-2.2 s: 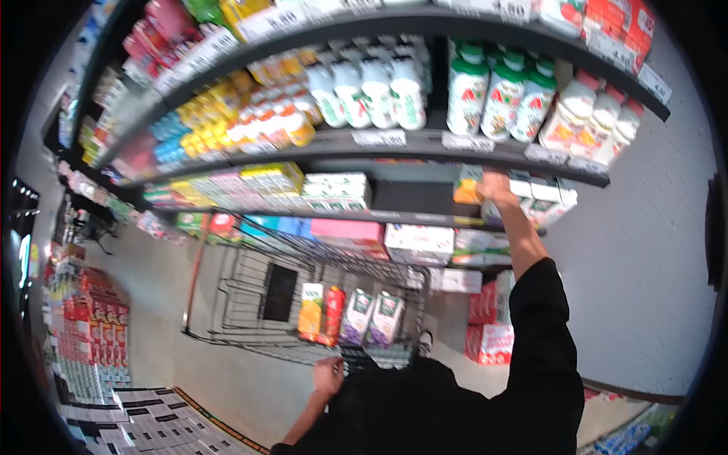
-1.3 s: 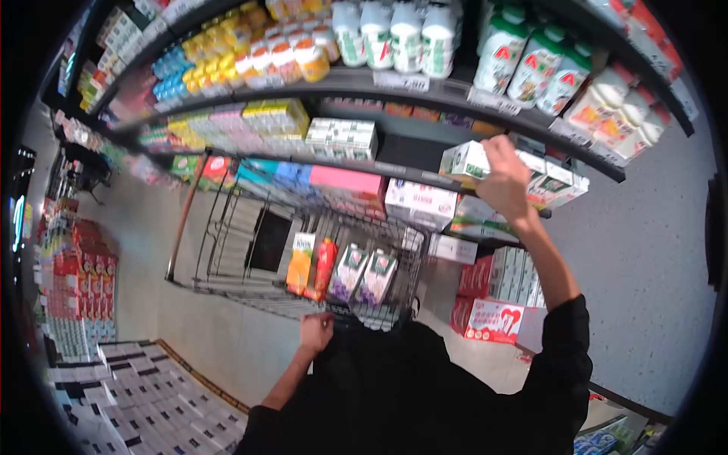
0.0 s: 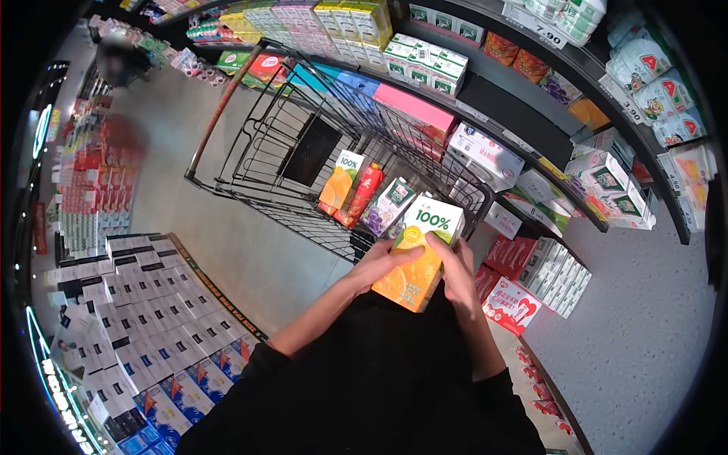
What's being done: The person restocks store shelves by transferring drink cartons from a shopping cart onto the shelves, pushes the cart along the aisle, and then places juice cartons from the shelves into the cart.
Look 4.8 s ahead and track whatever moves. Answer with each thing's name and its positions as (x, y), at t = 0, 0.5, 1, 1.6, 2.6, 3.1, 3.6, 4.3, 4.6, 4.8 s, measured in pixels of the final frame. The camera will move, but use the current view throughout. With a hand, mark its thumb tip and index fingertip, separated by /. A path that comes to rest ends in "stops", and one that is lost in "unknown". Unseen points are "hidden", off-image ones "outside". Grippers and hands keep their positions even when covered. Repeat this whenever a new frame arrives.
orange juice carton: (419, 253) (401, 222) (372, 191) (372, 198) stops
grape juice carton: (596, 175) (596, 175) (596, 175) (596, 175) (599, 173) (604, 178) (487, 260) (433, 274) (436, 272) (442, 267)
left hand: (421, 252)/(418, 249) (405, 237)/(392, 212) (385, 210)/(359, 183) (375, 238)/(376, 238) (372, 264)/(374, 258) (374, 264)/(377, 260) (443, 290)/(472, 225) (431, 298)/(431, 255) (434, 290)/(433, 257) (445, 289)/(439, 259)
right hand: (430, 239)/(433, 231) (407, 231)/(420, 221) (435, 284)/(458, 283) (442, 268)/(451, 270) (600, 179)/(616, 156) (606, 195)/(614, 171) (529, 292)/(556, 232) (457, 264)/(459, 238) (445, 281)/(450, 250) (450, 269)/(453, 248)

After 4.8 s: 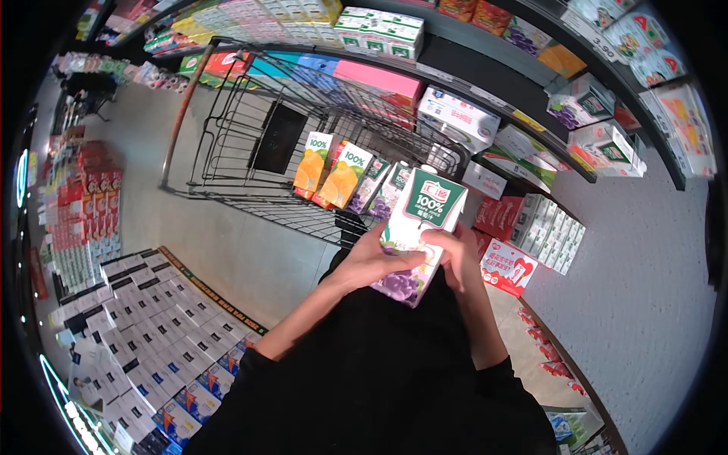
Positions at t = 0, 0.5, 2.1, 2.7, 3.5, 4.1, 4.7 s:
grape juice carton: (419, 235) (415, 205) (376, 186) stops
grape juice carton: (581, 102) (581, 102) (581, 102) (572, 105) (495, 233) (422, 242) (440, 237)
left hand: (423, 258)/(414, 227) (427, 225)/(397, 194) (364, 241)/(366, 234) (364, 246)/(365, 242) (458, 281)/(485, 187) (421, 252)/(424, 211) (448, 267)/(430, 208)
right hand: (426, 237)/(428, 214) (409, 206)/(424, 191) (561, 152)/(561, 145) (584, 98)/(589, 76) (523, 261)/(536, 187) (440, 230)/(447, 183) (447, 224)/(463, 206)

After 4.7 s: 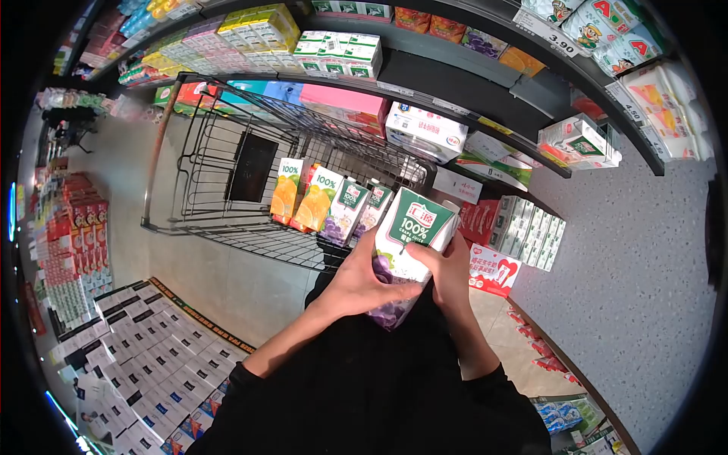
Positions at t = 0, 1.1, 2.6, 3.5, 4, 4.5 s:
grape juice carton: (407, 257) (401, 267) (375, 257) (315, 211) (379, 214) (386, 221)
left hand: (415, 288)/(393, 231) (395, 314)/(386, 234) (355, 253)/(377, 247) (315, 221)/(310, 205) (387, 229)/(372, 212) (385, 236)/(378, 219)
right hand: (411, 246)/(427, 224) (403, 290)/(415, 209) (363, 267)/(386, 223) (420, 266)/(425, 257) (437, 298)/(439, 295) (440, 312)/(442, 309)

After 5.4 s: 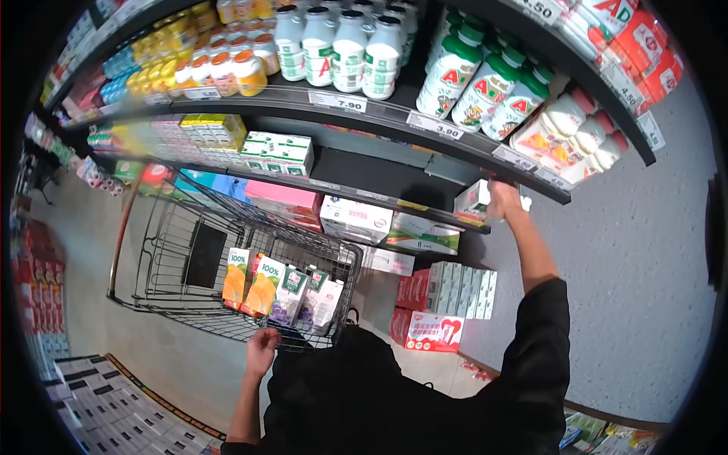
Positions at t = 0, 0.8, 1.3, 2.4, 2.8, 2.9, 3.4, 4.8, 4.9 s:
peach juice carton: (480, 201) (344, 357) (314, 366) (314, 392) (297, 373) (293, 369) (311, 360) (476, 204) (477, 206)
left hand: (274, 338)/(275, 333) (329, 389)/(338, 327) (296, 385)/(305, 340) (286, 423)/(302, 368) (272, 395)/(290, 355) (266, 385)/(292, 362) (294, 369)/(310, 358) (479, 211)/(481, 197) (476, 213)/(478, 199)
right hand: (493, 205)/(492, 192) (357, 351)/(345, 317) (322, 321)/(315, 308) (318, 345)/(315, 341) (334, 347)/(333, 333) (317, 356)/(312, 345) (319, 357)/(312, 353) (505, 218)/(515, 204) (503, 219)/(514, 203)

